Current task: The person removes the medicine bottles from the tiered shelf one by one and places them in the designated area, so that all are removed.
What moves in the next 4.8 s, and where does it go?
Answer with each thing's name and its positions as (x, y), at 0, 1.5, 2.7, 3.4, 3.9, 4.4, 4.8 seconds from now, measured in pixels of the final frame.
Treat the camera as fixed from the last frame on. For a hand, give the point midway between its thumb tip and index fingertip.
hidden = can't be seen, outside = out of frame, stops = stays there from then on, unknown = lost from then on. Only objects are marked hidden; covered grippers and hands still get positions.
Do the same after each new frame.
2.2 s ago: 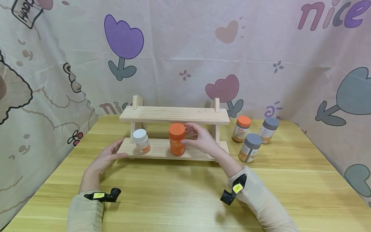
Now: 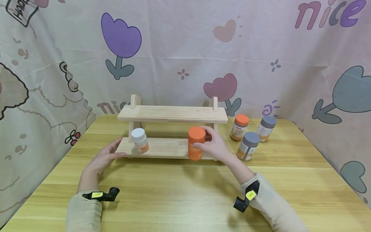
orange medicine bottle: (196, 143) (250, 123) (286, 130) (280, 147) (277, 147) stops
right hand: (192, 137) (251, 114) (290, 122) (283, 140) stops

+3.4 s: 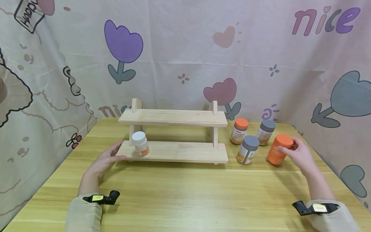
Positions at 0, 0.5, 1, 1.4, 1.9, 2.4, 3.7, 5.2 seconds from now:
right hand: (282, 143) (278, 144) (280, 145) (281, 145) (283, 141) (282, 128) (201, 124) (142, 140)

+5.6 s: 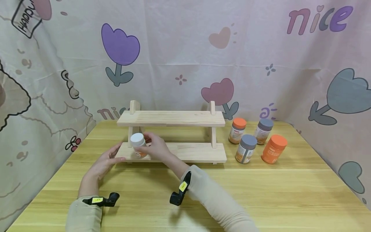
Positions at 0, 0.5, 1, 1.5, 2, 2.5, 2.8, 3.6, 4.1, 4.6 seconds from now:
small white medicine bottle: (139, 145) (139, 145) (140, 146) (148, 147) (159, 145) (172, 150) (181, 153) (212, 151) (231, 140) (253, 127)
right hand: (132, 143) (132, 141) (132, 144) (140, 144) (152, 140) (166, 146) (175, 149) (208, 146) (229, 134) (255, 121)

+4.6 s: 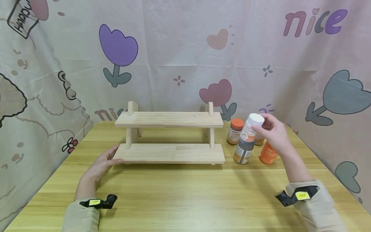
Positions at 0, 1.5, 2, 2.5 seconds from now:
small white medicine bottle: (252, 128) (303, 141) (299, 153) hidden
right hand: (253, 122) (308, 137) (304, 149) unknown

